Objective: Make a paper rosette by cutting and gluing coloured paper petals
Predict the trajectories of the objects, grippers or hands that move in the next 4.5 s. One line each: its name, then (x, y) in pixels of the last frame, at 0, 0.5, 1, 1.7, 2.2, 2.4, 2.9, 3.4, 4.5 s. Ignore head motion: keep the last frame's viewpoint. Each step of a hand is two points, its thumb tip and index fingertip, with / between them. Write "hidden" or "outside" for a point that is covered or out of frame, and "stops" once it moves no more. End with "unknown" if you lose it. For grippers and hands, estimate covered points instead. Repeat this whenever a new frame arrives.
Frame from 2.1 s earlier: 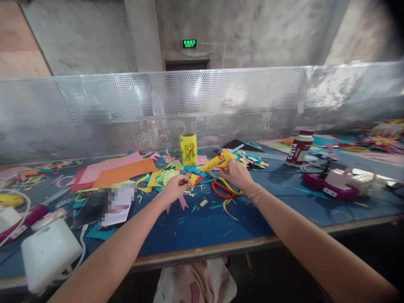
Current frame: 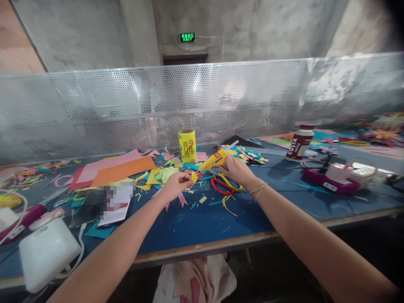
yellow hot glue gun: (215, 160) (222, 153) (242, 165) (246, 167) stops
small yellow paper petal: (194, 177) (191, 174) (190, 172) (184, 165) (185, 166) (186, 166) (186, 166) (187, 166) (189, 169)
left hand: (194, 183)/(192, 182) (192, 179)/(188, 178) (191, 175)/(186, 175) (186, 170)/(182, 171) (187, 171)/(184, 171) (186, 170)/(184, 171) (186, 169)/(183, 170) (188, 170)/(184, 171) (190, 171)/(186, 173)
right hand: (221, 165)/(224, 166) (222, 162)/(229, 157) (238, 164)/(244, 162) (184, 168)/(189, 166) (184, 168)/(187, 169) (185, 168)/(187, 169) (185, 168)/(188, 170) (186, 167)/(188, 169) (189, 167)/(193, 167)

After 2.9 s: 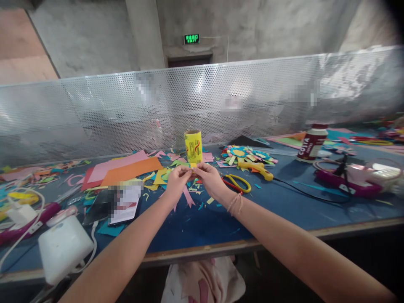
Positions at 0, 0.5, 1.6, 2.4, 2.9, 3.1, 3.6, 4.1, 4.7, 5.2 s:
yellow hot glue gun: (255, 168) (255, 168) (255, 168) (253, 162) (252, 159) (242, 148) (228, 157) (225, 158) (226, 158) (284, 156)
small yellow paper petal: (193, 167) (194, 167) (197, 169) (191, 167) (195, 172) (199, 174) (206, 178) (207, 179) (204, 177) (198, 170)
left hand: (193, 170)/(190, 170) (195, 171)/(191, 172) (197, 172)/(193, 174) (192, 170)/(188, 172) (196, 174)/(192, 176) (200, 177)/(195, 178) (208, 182)/(201, 183) (209, 183)/(202, 184) (204, 180)/(200, 182) (198, 175)/(196, 174)

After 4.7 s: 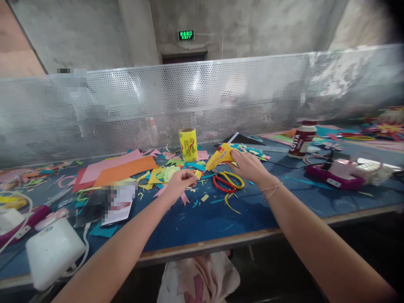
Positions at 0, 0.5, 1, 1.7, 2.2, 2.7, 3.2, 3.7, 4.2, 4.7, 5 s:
yellow hot glue gun: (220, 156) (276, 153) (289, 165) stops
small yellow paper petal: (198, 174) (192, 168) (186, 165) (187, 158) (195, 159) (201, 152) (193, 163) (196, 160) (199, 159) (200, 157) (190, 165)
paper rosette with pink tails: (170, 175) (170, 175) (170, 175) (170, 175) (172, 171) (174, 166) (175, 162) (176, 162) (173, 160) (169, 159) (173, 161)
left hand: (199, 177)/(194, 180) (192, 173)/(190, 172) (186, 168)/(185, 169) (176, 166)/(169, 165) unknown
right hand: (226, 162)/(229, 158) (274, 151)/(282, 156) (203, 163)/(205, 163) (187, 159)/(193, 162) (193, 162)/(199, 163) (202, 154)/(206, 157) (192, 163)/(197, 162) (194, 161)/(200, 161) (198, 160)/(204, 159) (203, 159)/(204, 159) (191, 165)/(195, 164)

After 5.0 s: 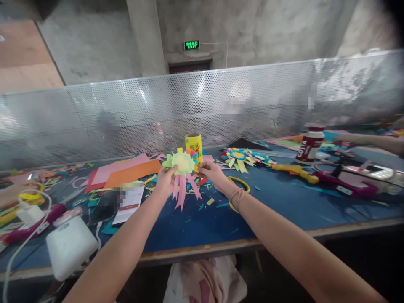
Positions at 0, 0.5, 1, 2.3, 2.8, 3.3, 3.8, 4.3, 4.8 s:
right hand: (197, 169)/(201, 168) (195, 169)/(197, 166) (196, 170)/(199, 166) (195, 167)/(197, 168) (194, 169)/(198, 169) (194, 169)/(198, 169) (194, 169)/(199, 168) (194, 169)/(198, 168) (201, 163)/(204, 159)

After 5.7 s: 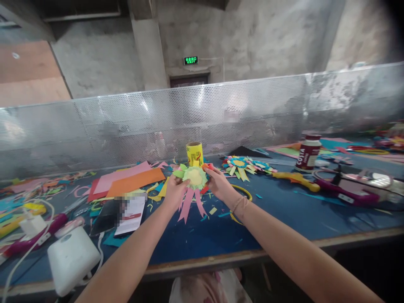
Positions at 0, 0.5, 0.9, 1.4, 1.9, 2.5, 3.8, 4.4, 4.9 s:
paper rosette with pink tails: (195, 178) (193, 178) (193, 179) (193, 179) (194, 179) (190, 176) (189, 195) stops
left hand: (192, 179)/(187, 172) (190, 178)/(184, 170) (186, 175)/(181, 169) (184, 176)/(178, 170) (189, 179)/(180, 171) (185, 176)/(176, 171) (182, 194)/(182, 185) stops
right hand: (204, 168)/(205, 167) (200, 174)/(201, 167) (199, 174)/(201, 168) (200, 173)/(202, 169) (200, 174)/(203, 169) (196, 180)/(198, 175) (203, 185)/(201, 186) (203, 183)/(202, 184) (212, 167)/(212, 166)

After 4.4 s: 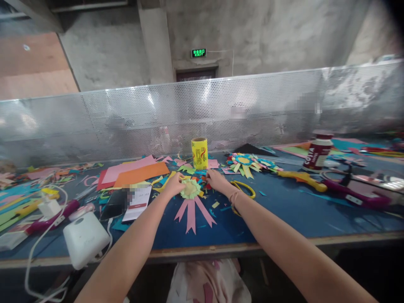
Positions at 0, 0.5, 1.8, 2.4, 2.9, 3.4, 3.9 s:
small orange paper strip: hidden (218, 163) (197, 175) (198, 182) (207, 178) (208, 179) hidden
left hand: (183, 187)/(184, 178) (183, 187)/(185, 181) (195, 178)/(194, 177) (187, 190)/(187, 190) (178, 175)/(178, 174) (165, 178)/(164, 173) (171, 183)/(171, 176)
right hand: (207, 179)/(206, 179) (216, 162)/(217, 161) (197, 177)/(196, 173) (198, 180)/(200, 180) (209, 175)/(208, 174) (209, 177)/(207, 174) (210, 182)/(208, 174)

